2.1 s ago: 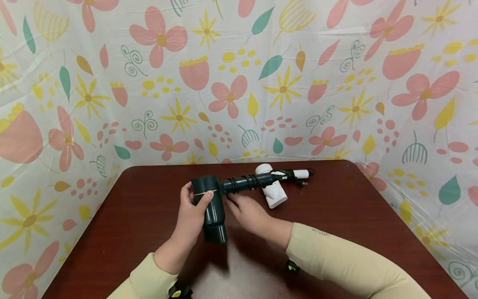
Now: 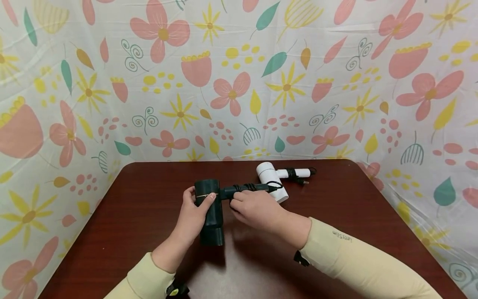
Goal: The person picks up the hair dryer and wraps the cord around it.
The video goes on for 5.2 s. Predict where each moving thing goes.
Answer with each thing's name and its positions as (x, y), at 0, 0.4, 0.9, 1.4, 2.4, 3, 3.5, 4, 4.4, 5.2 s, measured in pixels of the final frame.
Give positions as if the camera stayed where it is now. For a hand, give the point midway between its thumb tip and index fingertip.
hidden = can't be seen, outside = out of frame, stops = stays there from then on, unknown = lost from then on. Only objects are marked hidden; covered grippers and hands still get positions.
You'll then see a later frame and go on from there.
dark green hair dryer with black cord: (217, 199) (214, 199) (212, 196) (215, 196) (225, 202) (225, 201) (226, 205) (231, 209) (228, 213) (224, 205)
left hand: (213, 189) (209, 188) (206, 186) (210, 185) (222, 189) (223, 189) (225, 190) (231, 194) (229, 198) (223, 191)
right hand: (241, 209) (249, 204) (253, 208) (245, 211) (242, 213) (243, 209) (244, 221) (247, 209) (245, 209) (243, 214)

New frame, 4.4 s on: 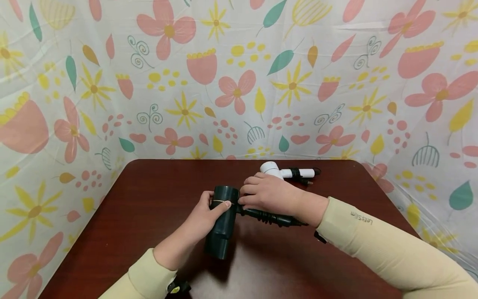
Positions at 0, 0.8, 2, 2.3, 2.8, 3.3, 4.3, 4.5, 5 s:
dark green hair dryer with black cord: (232, 212) (228, 204) (228, 204) (223, 204) (216, 194) (213, 189) (211, 184) stops
left hand: (233, 196) (226, 189) (227, 191) (224, 190) (212, 184) (211, 179) stops
right hand: (249, 208) (247, 213) (248, 198) (244, 195) (231, 175) (229, 173) (231, 182) (235, 187) (243, 193)

